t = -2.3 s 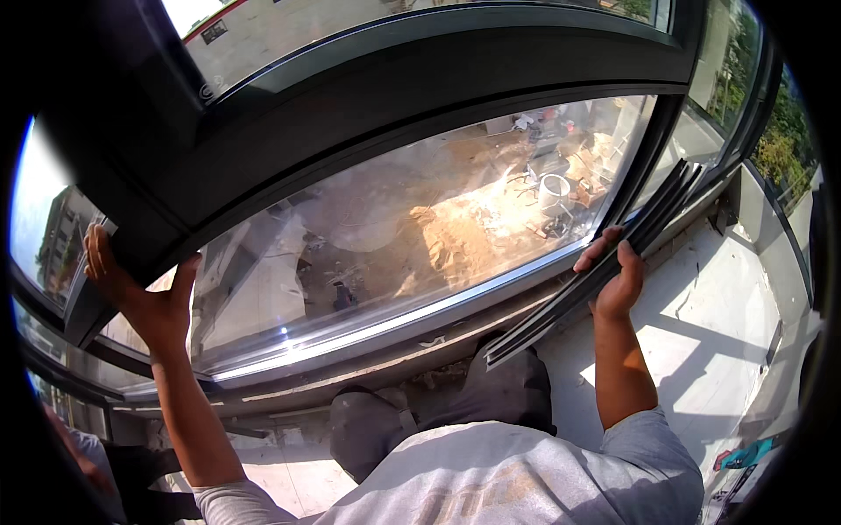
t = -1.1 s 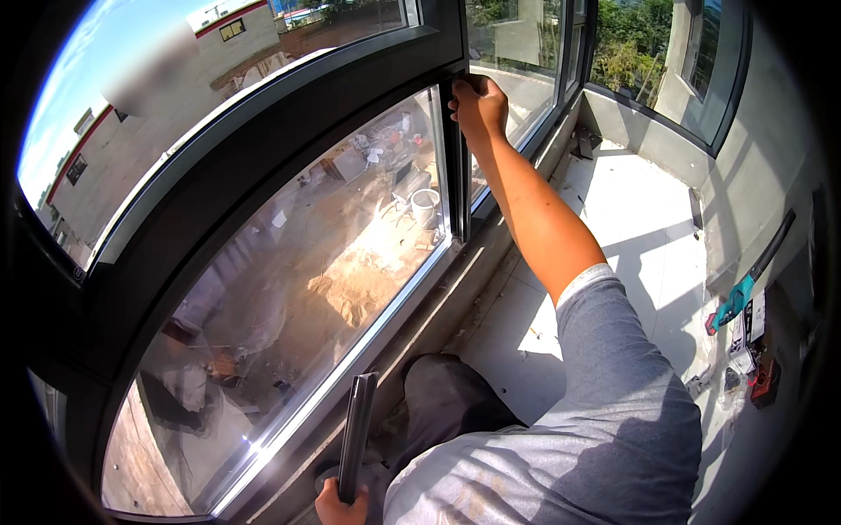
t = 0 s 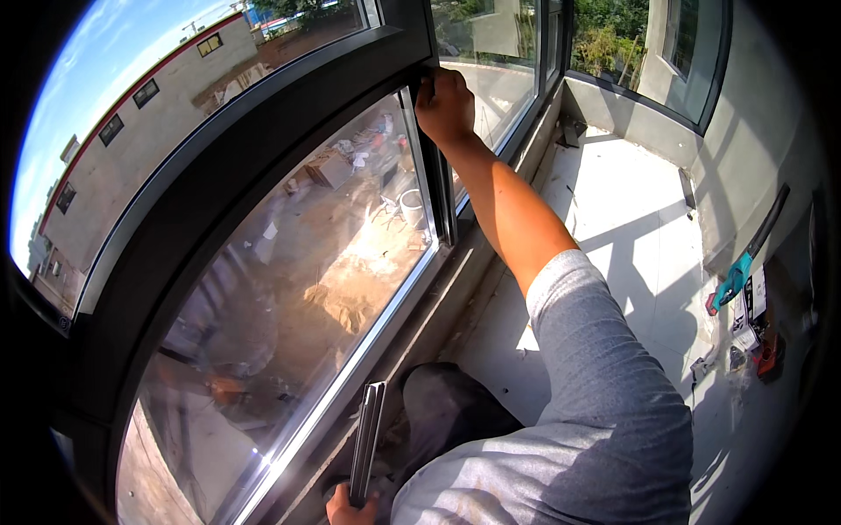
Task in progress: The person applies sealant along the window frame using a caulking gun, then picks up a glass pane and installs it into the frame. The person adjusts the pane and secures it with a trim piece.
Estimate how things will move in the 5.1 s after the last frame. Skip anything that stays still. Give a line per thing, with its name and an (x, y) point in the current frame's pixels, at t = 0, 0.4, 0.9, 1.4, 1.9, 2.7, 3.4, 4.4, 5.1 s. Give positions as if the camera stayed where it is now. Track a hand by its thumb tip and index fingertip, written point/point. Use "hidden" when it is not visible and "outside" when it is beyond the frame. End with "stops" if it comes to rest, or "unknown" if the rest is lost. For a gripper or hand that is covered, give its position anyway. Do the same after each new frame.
dark metal trim strip: (367, 444) (372, 447) (362, 449) (387, 418) (409, 361) (437, 144) (473, 155) (454, 149) (461, 186)
left hand: (371, 498)/(357, 489) (375, 500)/(362, 490) (372, 502)/(359, 495) (381, 479)/(355, 463) (376, 394)/(364, 379) (431, 220)/(434, 201) (460, 155)/(465, 144) (443, 130)/(439, 130) (472, 161)/(464, 159)
right hand: (427, 80)/(431, 77) (423, 83)/(427, 83) (481, 108)/(486, 112) (553, 298)/(553, 300) (471, 319)/(467, 299) (440, 198)/(444, 191) (438, 195)/(450, 195) (448, 173)/(446, 175) (445, 205)/(444, 210)

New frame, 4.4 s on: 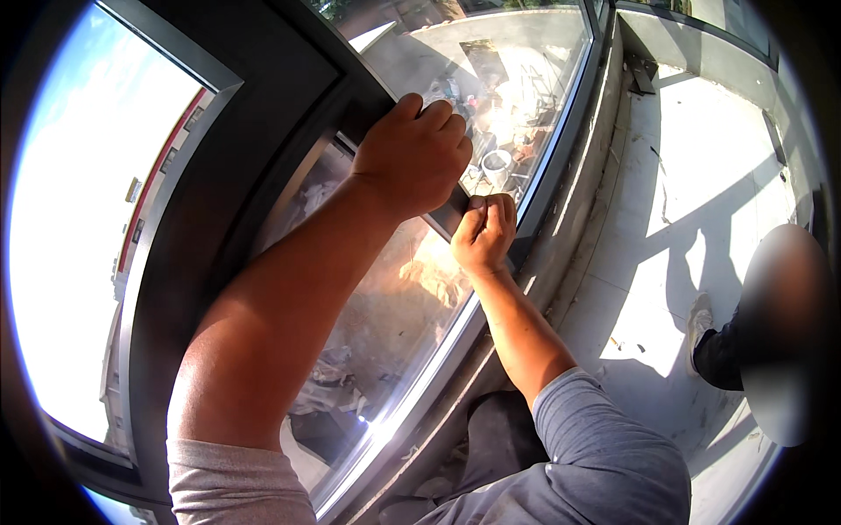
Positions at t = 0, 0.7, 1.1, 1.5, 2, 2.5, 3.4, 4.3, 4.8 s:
dark metal trim strip: (449, 210) (470, 271) (370, 338) stops
left hand: (445, 157)/(437, 160) (490, 212)/(474, 215) outside outside outside outside outside outside outside
right hand: (478, 203)/(476, 206) (491, 231)/(492, 236) (536, 253)/(541, 251) (328, 468)/(326, 466) (255, 515)/(248, 514) outside unknown

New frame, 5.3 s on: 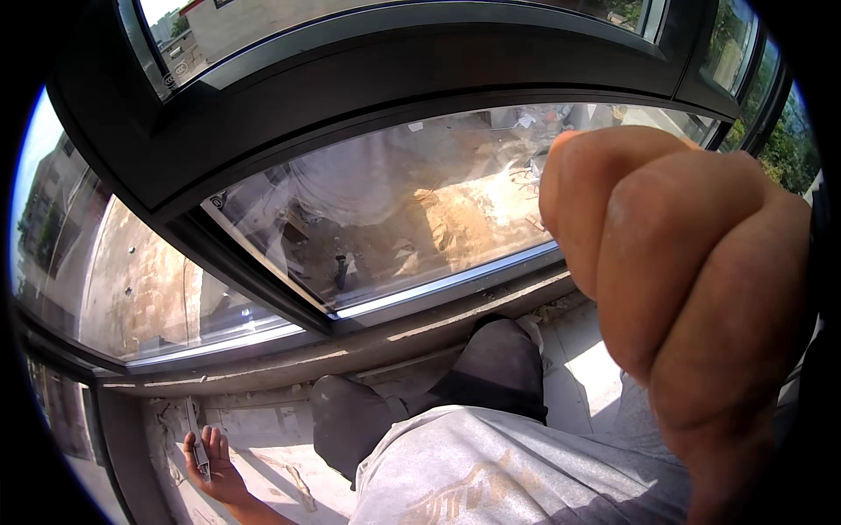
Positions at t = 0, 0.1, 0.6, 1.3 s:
dark metal trim strip: (197, 440) (191, 448) (224, 420) (220, 318)
left hand: (190, 447)/(190, 422) (181, 444)/(189, 413) (224, 427)/(216, 409) (205, 334)/(193, 311)
right hand: (629, 512)/(641, 425) (651, 521)/(669, 423) outside/(677, 400) (398, 366)/(422, 339)

